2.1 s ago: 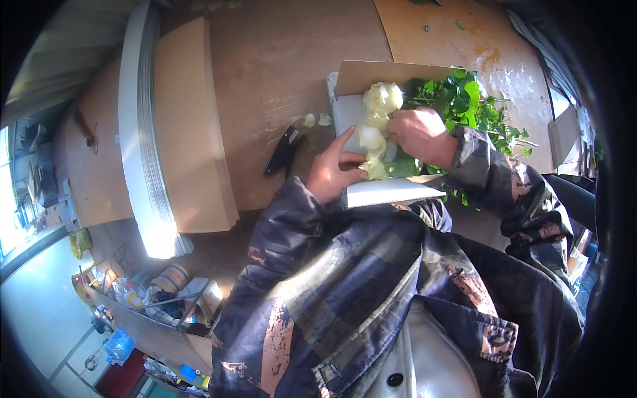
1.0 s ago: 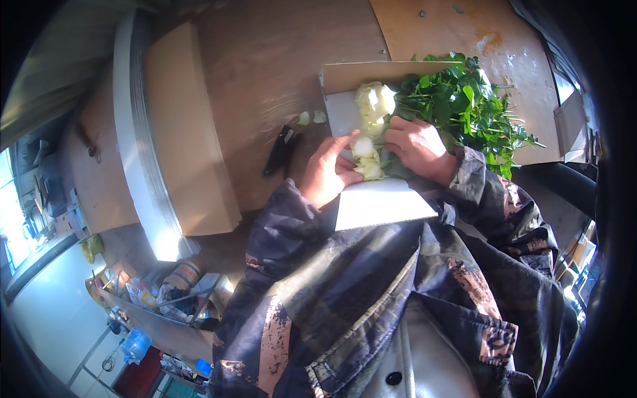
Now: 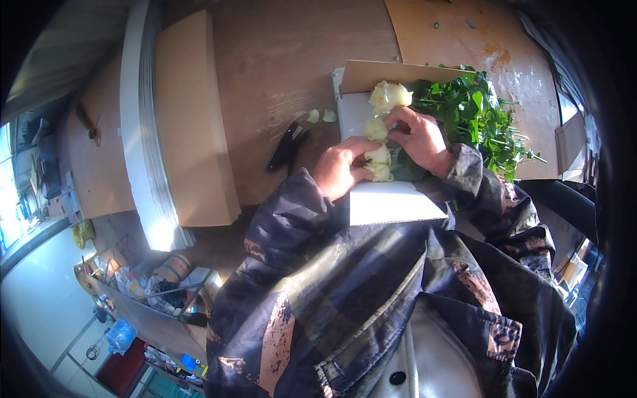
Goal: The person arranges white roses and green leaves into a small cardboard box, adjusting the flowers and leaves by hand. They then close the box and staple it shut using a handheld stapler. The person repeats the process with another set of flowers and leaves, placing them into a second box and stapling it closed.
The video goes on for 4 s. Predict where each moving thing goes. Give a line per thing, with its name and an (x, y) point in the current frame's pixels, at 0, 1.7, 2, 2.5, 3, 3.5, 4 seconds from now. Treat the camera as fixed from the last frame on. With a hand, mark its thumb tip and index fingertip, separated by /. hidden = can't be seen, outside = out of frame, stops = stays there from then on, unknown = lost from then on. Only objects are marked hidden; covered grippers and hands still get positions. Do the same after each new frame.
bunch of white roses with green leaves: (445, 119) (448, 116) (453, 118) (431, 141) (449, 113) (452, 116) (449, 118)
left hand: (367, 175)/(379, 146) (365, 135)/(355, 110) (378, 133)/(364, 103) (377, 134)/(358, 109) (379, 134)/(359, 109) (358, 152)/(348, 133) (361, 153)/(354, 136)
right hand: (392, 136)/(388, 122) (405, 137)/(392, 116) (404, 137)/(391, 117) (413, 113)/(400, 93) (384, 105)/(375, 87) (387, 115)/(373, 86) (388, 135)/(371, 85)

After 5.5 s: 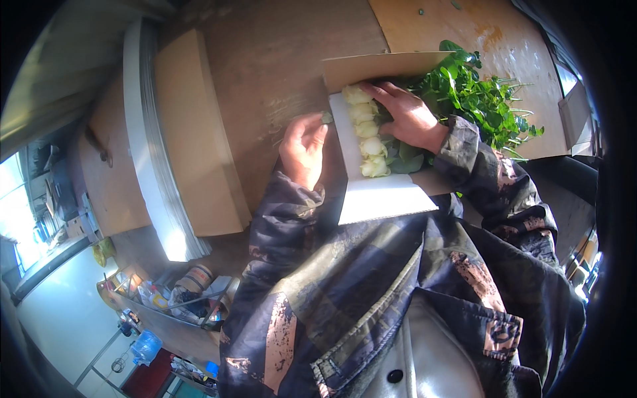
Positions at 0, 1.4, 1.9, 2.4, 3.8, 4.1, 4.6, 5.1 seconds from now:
bunch of white roses with green leaves: (441, 103) (436, 114) (442, 111) (454, 93) (466, 120) stops
brown corrugated cardboard box wrap: (380, 68) (380, 68) (380, 68) (380, 68) (380, 68) (380, 68) (380, 68) (356, 95)
white cardboard liner strip: (382, 199) (382, 199) (382, 199) (377, 161) (368, 112) (370, 115) (380, 126) (384, 148)
left hand: (324, 126)/(318, 115) (374, 149)/(370, 103) (374, 152)/(372, 103) (376, 145)/(373, 103) (384, 146)/(379, 90) (386, 147)/(377, 90) (388, 149)/(381, 97) (381, 158)/(376, 106)
right hand: (385, 128)/(361, 83) (394, 165)/(382, 156) (404, 172)/(389, 160) (416, 161)/(415, 159) (384, 86)/(390, 102) (385, 88)/(389, 101) (382, 49)/(374, 29) (375, 109)/(370, 106)

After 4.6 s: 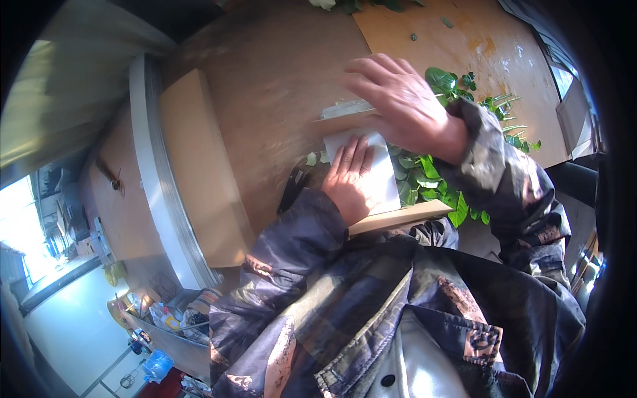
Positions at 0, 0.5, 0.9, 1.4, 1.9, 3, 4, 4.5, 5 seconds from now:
brown corrugated cardboard box wrap: (348, 123) (347, 146) (361, 163) (363, 168) (375, 170) (367, 166) (378, 166) (377, 171) (373, 167)
white cardboard liner strip: (370, 173) (375, 193) (373, 219) hidden hidden hidden hidden hidden hidden
left hand: (378, 194)/(370, 147) (373, 202)/(366, 155) (361, 215)/(366, 194) (339, 223)/(337, 218) (352, 210)/(330, 186) (344, 190)/(325, 177) (353, 186)/(338, 177) (353, 191)/(336, 181) (349, 188)/(326, 173)
right hand: (363, 113)/(356, 93) (362, 164)/(359, 158) (373, 196)/(346, 175) (366, 211)/(353, 180) (378, 214)/(350, 165) (381, 203)/(341, 170) (384, 204)/(356, 182) (382, 209)/(354, 162) (375, 206)/(348, 158)

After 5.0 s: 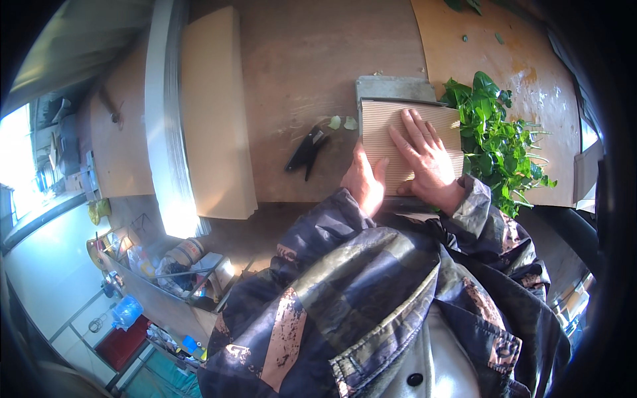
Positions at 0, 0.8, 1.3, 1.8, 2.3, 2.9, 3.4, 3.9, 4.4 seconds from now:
brown corrugated cardboard box wrap: (410, 147) (411, 155) (410, 159) (407, 154) (410, 151) (416, 153) (444, 175) (441, 171) (442, 166)
black handheld stapler: (307, 151) (317, 144) (325, 146) (334, 153) (353, 161) (354, 156) (350, 142) (468, 167) (470, 165)
left hand: (384, 160)/(364, 139) (325, 161)/(308, 147) (322, 171)/(309, 150) (325, 175)/(318, 147) (342, 179)/(345, 147) (338, 163)/(341, 153) (399, 196)/(388, 157) (453, 227)/(468, 186) (451, 217)/(469, 185)
right hand: (405, 185)/(393, 129) (394, 207)/(393, 163) (395, 206)/(395, 165) (395, 201)/(393, 162) (398, 198)/(395, 158) (398, 200)/(398, 158) (388, 229)/(392, 177) (504, 200)/(498, 181) (508, 187)/(501, 181)

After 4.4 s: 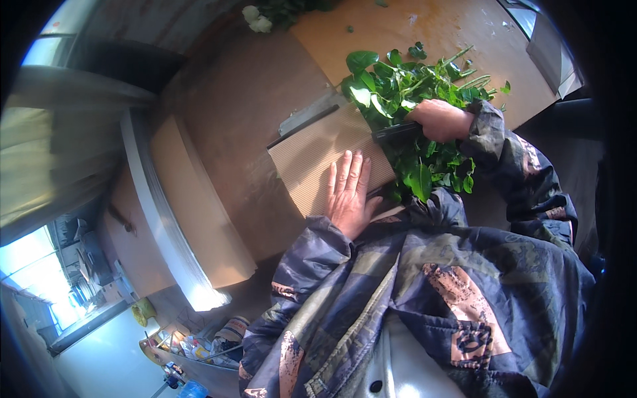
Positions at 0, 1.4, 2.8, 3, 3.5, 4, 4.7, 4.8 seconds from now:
brown corrugated cardboard box wrap: (330, 161) (349, 167) (347, 165) (351, 167) (323, 170) (318, 182) stops
black handheld stapler: (397, 132) (382, 107) (346, 100) (344, 103) (358, 110) (383, 202) (377, 208) (376, 209)
left hand: (376, 200)/(368, 160) (339, 118)/(341, 108) (333, 111)/(332, 110) (329, 111)/(332, 109) (375, 194)/(370, 173) (368, 201)/(366, 200) (373, 202)/(371, 195) (379, 206)/(373, 193)
right hand: (425, 128)/(417, 128) (408, 118)/(388, 103) (357, 90)/(352, 86) (352, 87)/(349, 84) (376, 90)/(362, 83) (392, 195)/(392, 188) (377, 194)/(382, 193) (377, 192)/(381, 191)

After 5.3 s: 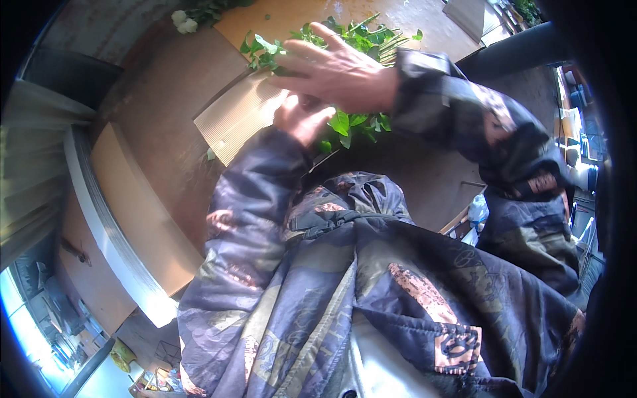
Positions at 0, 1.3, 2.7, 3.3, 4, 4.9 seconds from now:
bunch of white roses with green leaves: (343, 45) (354, 69) (483, 131) (500, 338) (498, 338) (496, 330)
brown corrugated cardboard box wrap: (244, 117) (244, 134) (344, 95) (453, 281) (461, 308) (452, 310)
black handheld stapler: (311, 102) (256, 185) stops
left hand: (330, 108)/(311, 93) (224, 143)/(230, 142) (381, 65)/(380, 63) (494, 263)/(489, 264) (499, 305)/(494, 303) (500, 259)/(494, 262)
right hand: (312, 87)/(279, 76) (367, 90)/(350, 93) (459, 165)/(451, 154) (464, 355)/(465, 350) (479, 349)/(478, 344) (481, 353)/(482, 345)

